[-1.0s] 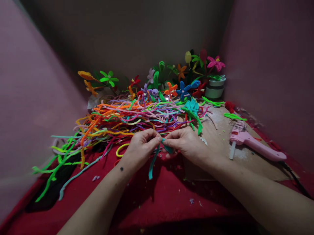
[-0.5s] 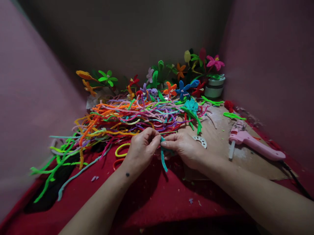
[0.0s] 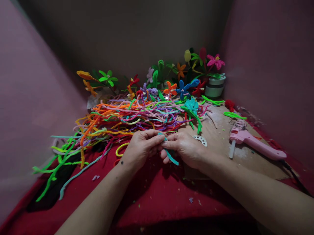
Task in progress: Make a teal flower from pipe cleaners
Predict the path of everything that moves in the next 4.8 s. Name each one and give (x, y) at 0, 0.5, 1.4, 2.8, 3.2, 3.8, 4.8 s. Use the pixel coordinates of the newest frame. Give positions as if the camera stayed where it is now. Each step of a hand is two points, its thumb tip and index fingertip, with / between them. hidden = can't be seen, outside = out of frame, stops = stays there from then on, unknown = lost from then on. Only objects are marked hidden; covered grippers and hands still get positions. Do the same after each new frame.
teal pipe cleaner petal: (165, 142) (163, 144) (163, 141) (176, 125) (174, 127) (172, 129) (175, 128)
left hand: (165, 136)/(165, 137) (160, 133)/(156, 142) (165, 136)/(159, 146) (175, 149)/(174, 141) (171, 146)/(177, 144) (171, 150)/(176, 149) (173, 148)/(173, 149)
right hand: (161, 144)/(161, 149) (159, 146)/(159, 154) (161, 145)/(162, 151) (174, 127)/(178, 129) (172, 129)/(177, 130) (169, 133)/(174, 134) (171, 130)/(176, 132)

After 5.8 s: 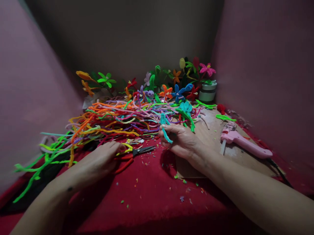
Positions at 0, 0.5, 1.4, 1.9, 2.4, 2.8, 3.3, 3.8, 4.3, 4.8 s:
scissors with red and yellow handles: (130, 153) (134, 136) (152, 142) (152, 143) (153, 143) (155, 142) (149, 138) (126, 154) (116, 151) (116, 151)
left hand: (115, 155)/(120, 155) (130, 143)/(131, 145) (141, 144)/(145, 145) (141, 144)/(145, 146) (143, 146)/(145, 148) (144, 147)/(146, 149) (142, 143)/(142, 143) (123, 146)/(127, 147) (166, 144)/(169, 145) (166, 145)/(173, 145)
right hand: (162, 127)/(166, 129) (166, 126)/(169, 126) (165, 127)/(169, 124) (164, 129)/(166, 127) (164, 130)/(166, 127) (164, 132)/(167, 128) (164, 131)/(167, 128) (163, 126)/(167, 129) (161, 136)/(165, 135) (161, 138)/(165, 137)

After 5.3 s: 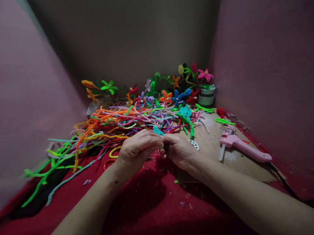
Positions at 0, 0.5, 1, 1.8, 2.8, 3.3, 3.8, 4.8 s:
teal pipe cleaner petal: (158, 132) (156, 132) (156, 133) (154, 136) (159, 140) stops
left hand: (159, 146)/(165, 148) (156, 147)/(161, 147) (151, 142)/(154, 140) (154, 145)/(155, 148) (154, 146)/(156, 143) (158, 145)/(153, 137) (160, 146)/(156, 146) (158, 149)/(160, 136)
right hand: (160, 140)/(161, 143) (158, 140)/(159, 145) (158, 139)/(158, 142) (159, 144)/(155, 148) (156, 144)/(157, 145) (156, 141)/(158, 141) (156, 144)/(153, 143) (158, 138)/(158, 139)

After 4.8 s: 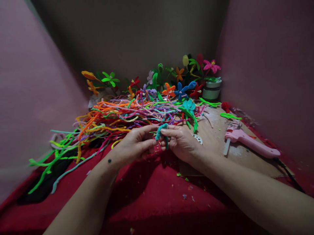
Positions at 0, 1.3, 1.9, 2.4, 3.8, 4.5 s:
teal pipe cleaner petal: (162, 131) (163, 133) (158, 127) (158, 124) (157, 126) (157, 127)
left hand: (160, 141)/(162, 129) (164, 138)/(164, 139) (157, 133)/(157, 133) (159, 134)/(159, 133) (157, 136)/(160, 135) (155, 137)/(158, 137)
right hand: (161, 131)/(160, 132) (163, 125)/(165, 133) (156, 136)/(160, 141) (161, 127)/(163, 129) (161, 131)/(161, 133) (161, 133)/(159, 135)

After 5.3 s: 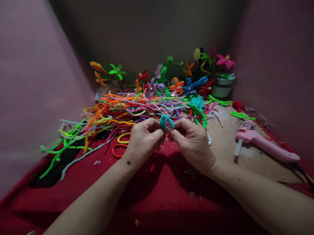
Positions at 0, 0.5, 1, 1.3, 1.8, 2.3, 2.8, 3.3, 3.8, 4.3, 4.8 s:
teal pipe cleaner petal: (165, 122) (166, 122) (166, 124) (168, 123) (169, 123) (169, 131) (170, 134) (169, 130) (167, 130) stops
left hand: (163, 134)/(164, 132) (164, 134)/(166, 133) (163, 133)/(168, 130) (165, 133)/(172, 127) (166, 131)/(168, 131) (165, 139)/(164, 142) (166, 140)/(165, 143) (171, 131)/(169, 134) (172, 134)/(167, 140) (171, 131)/(170, 134) (171, 133)/(171, 137)
right hand: (171, 129)/(169, 131) (172, 129)/(171, 131) (172, 131)/(170, 135) (168, 127)/(170, 133) (167, 127)/(171, 129) (170, 124)/(172, 130) (169, 123)/(170, 131) (169, 125)/(172, 128) (171, 123)/(171, 127) (169, 125)/(168, 125) (170, 125)/(169, 129)

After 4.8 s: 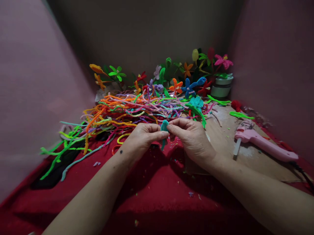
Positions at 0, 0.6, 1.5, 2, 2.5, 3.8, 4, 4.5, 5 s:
teal pipe cleaner petal: (164, 129) (166, 130) (170, 127) (163, 136) (163, 133) (167, 124) (168, 124) (166, 126) (166, 126)
left hand: (169, 133)/(169, 138) (170, 135)/(167, 141) (170, 130)/(166, 130) (163, 124)/(162, 127) (166, 128)/(163, 131) (164, 130)/(167, 131) (163, 131)/(168, 133) (168, 129)/(168, 128) (168, 128)/(168, 131)
right hand: (168, 125)/(167, 129) (168, 123)/(168, 126) (169, 123)/(170, 129) (161, 133)/(162, 139) (162, 134)/(164, 141) (165, 126)/(165, 130) (164, 126)/(163, 130) (166, 129)/(164, 136) (168, 132)/(167, 133)

